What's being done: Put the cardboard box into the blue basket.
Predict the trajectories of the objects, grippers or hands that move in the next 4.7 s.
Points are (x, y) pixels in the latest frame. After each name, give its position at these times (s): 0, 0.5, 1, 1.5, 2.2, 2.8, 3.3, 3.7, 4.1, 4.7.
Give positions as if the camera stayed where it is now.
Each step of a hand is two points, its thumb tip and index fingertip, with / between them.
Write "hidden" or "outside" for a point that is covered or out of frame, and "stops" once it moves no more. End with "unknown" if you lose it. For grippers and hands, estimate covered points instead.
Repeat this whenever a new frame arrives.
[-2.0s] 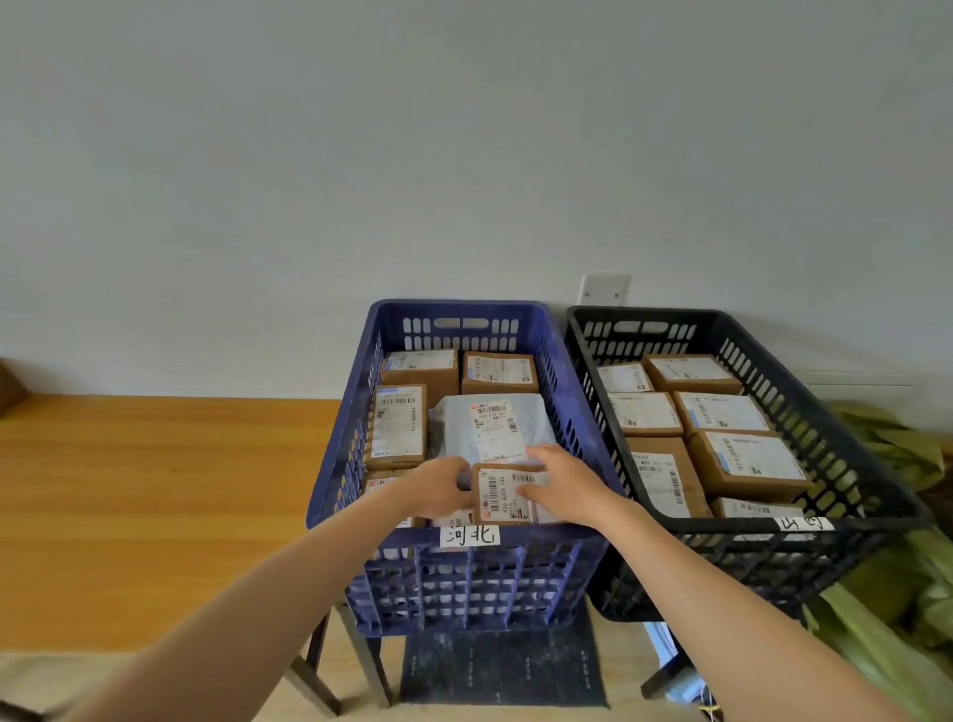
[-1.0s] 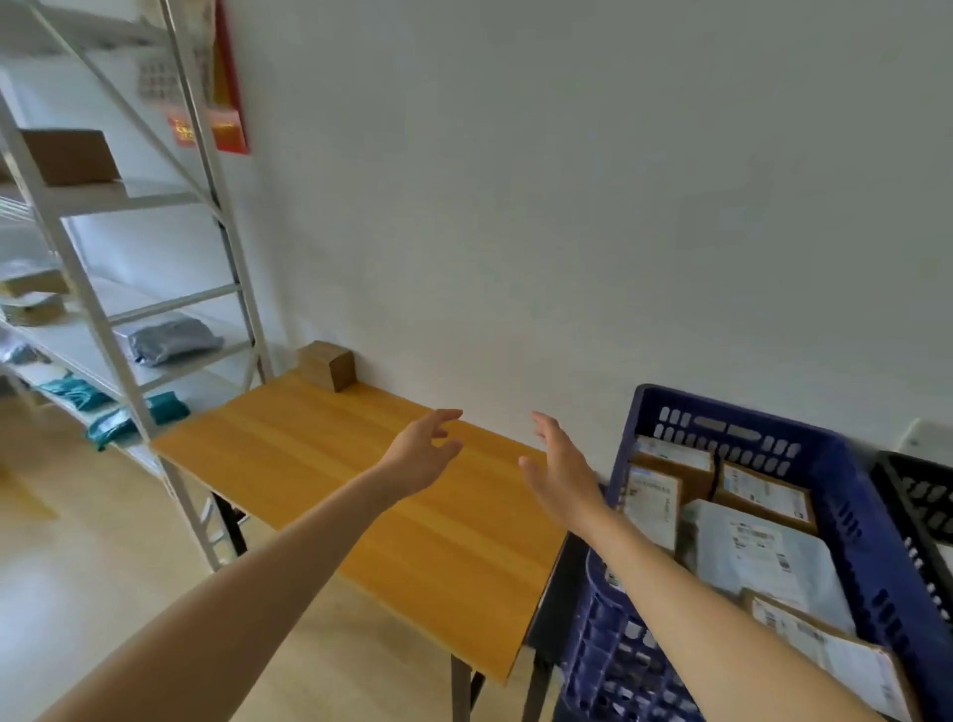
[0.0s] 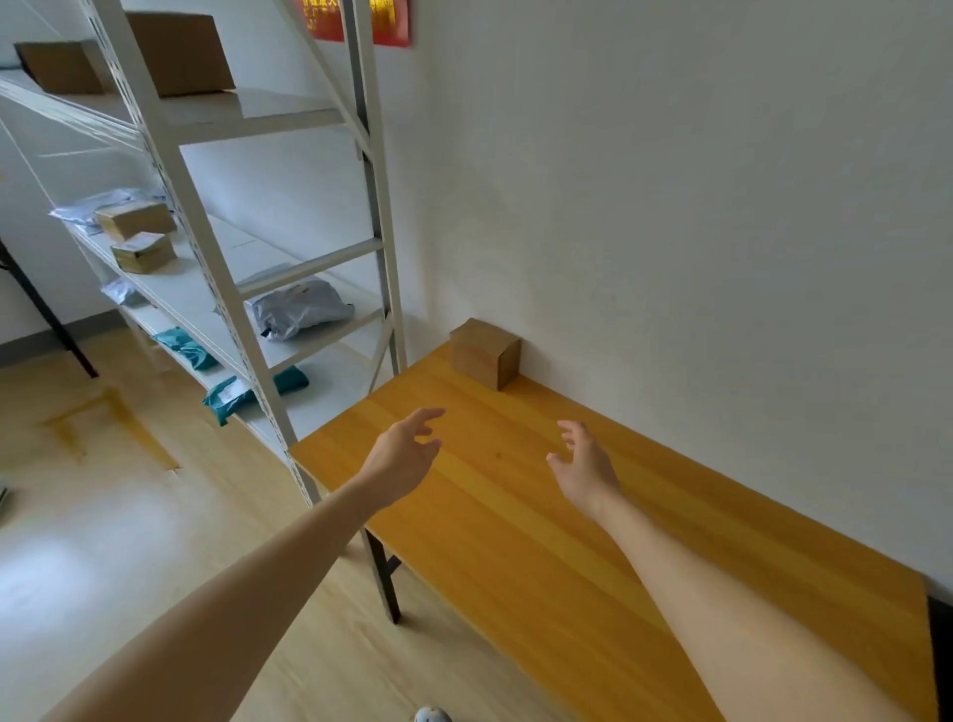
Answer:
small cardboard box with white shipping label: (485, 353) (485, 353) (485, 353) (485, 353) (483, 346) (476, 343) (466, 311) (447, 288) (432, 281) (400, 289)
left hand: (436, 432)/(442, 403) (420, 380)/(421, 366) (428, 356)/(430, 348) (452, 351)/(452, 342) (447, 331)/(453, 328) (434, 312)/(445, 305) (409, 268)/(427, 286) (397, 242)/(415, 243) (390, 237)/(401, 221) (380, 237)/(399, 218)
right hand: (552, 448)/(560, 419) (518, 393)/(523, 377) (501, 381)/(504, 376) (492, 382)/(509, 376) (485, 367)/(503, 362) (466, 384)/(500, 354) (479, 312)/(502, 318) (451, 300)/(468, 293) (430, 299)/(445, 311) (384, 273)/(408, 265)

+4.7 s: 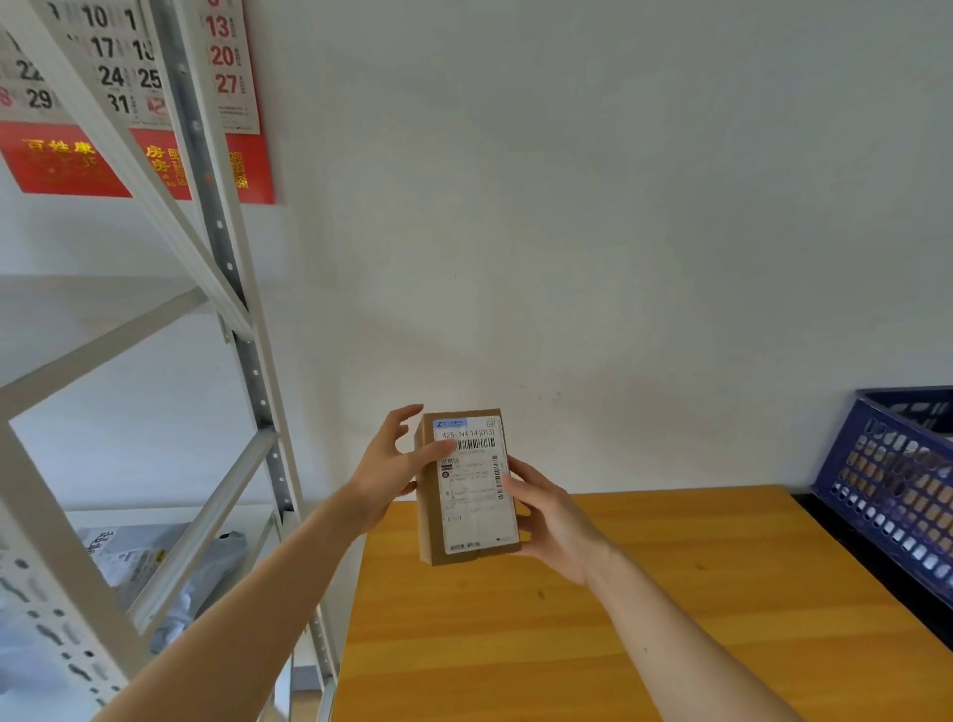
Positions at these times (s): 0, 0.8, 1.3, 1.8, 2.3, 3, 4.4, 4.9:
small cardboard box with white shipping label: (466, 485) (466, 481) (654, 537) outside outside outside outside outside
left hand: (456, 440)/(428, 406) (445, 484)/(435, 442) (634, 527)/(618, 500) outside outside outside outside outside
right hand: (494, 480)/(487, 455) (477, 497)/(492, 449) (662, 562)/(689, 511) outside outside outside outside outside

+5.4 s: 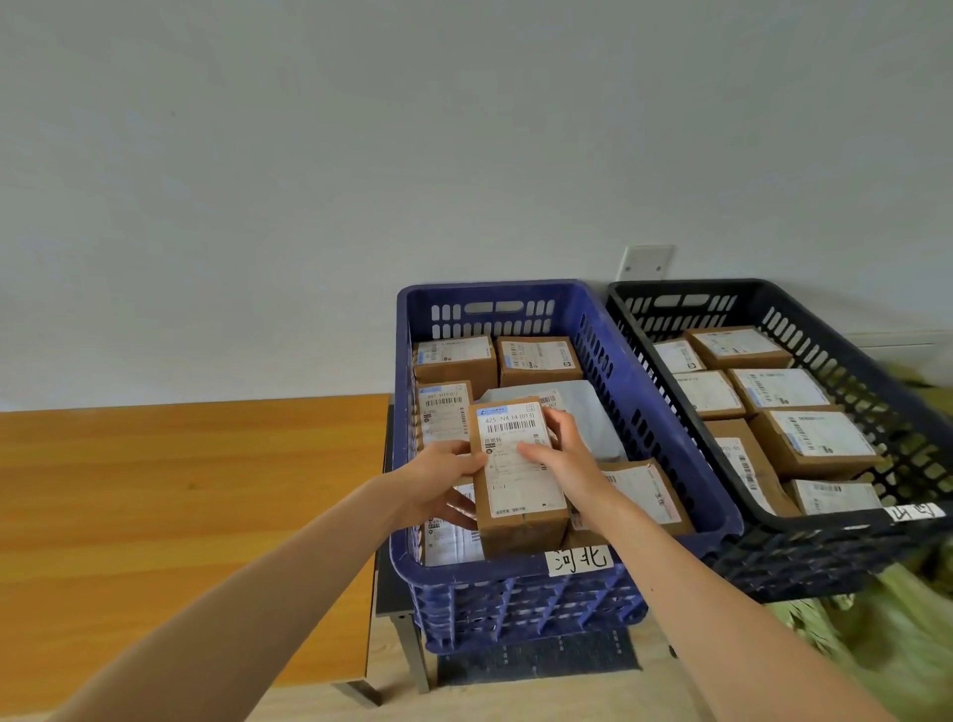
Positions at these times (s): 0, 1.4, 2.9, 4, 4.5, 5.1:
small cardboard box with white shipping label: (518, 475) (523, 458) (517, 471) (524, 434) (508, 469) (493, 483)
left hand: (485, 458)/(496, 457) (487, 400)/(497, 445) (460, 486)/(448, 475) (539, 403)/(493, 406) (526, 414)/(476, 412) (503, 446)/(461, 429)
right hand: (517, 444)/(535, 410) (520, 399)/(512, 404) (530, 404)/(510, 427) (544, 384)/(550, 369) (509, 395)/(522, 406) (510, 425)/(506, 431)

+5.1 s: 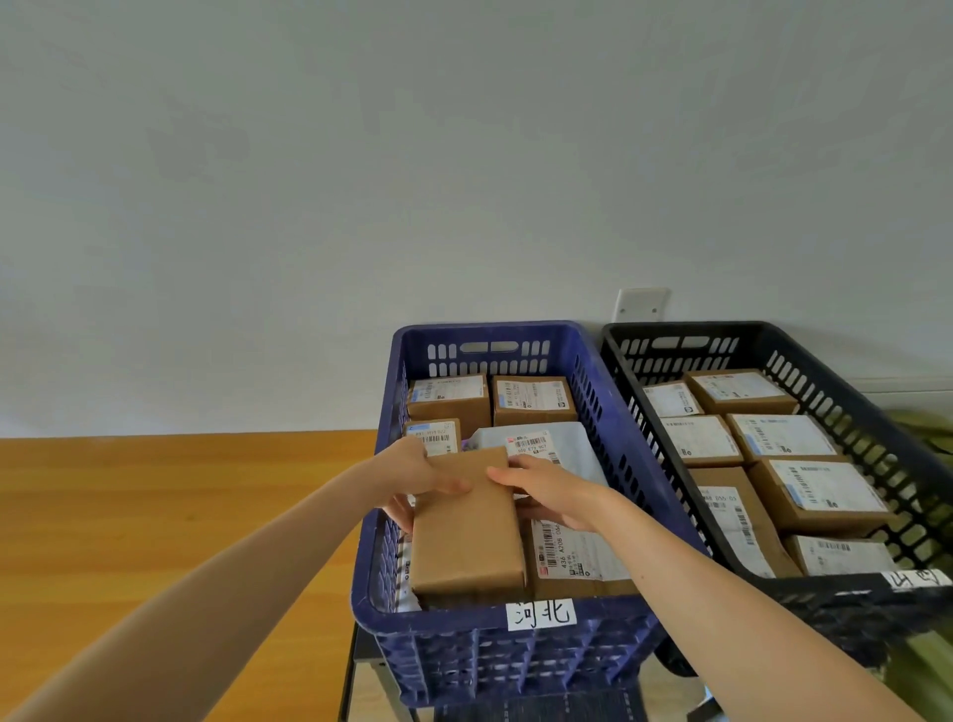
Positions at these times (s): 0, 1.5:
small cardboard box with white shipping label: (466, 527) (484, 540)
left hand: (475, 490)/(438, 470) (495, 560)/(430, 470)
right hand: (485, 467)/(486, 473) (496, 562)/(511, 476)

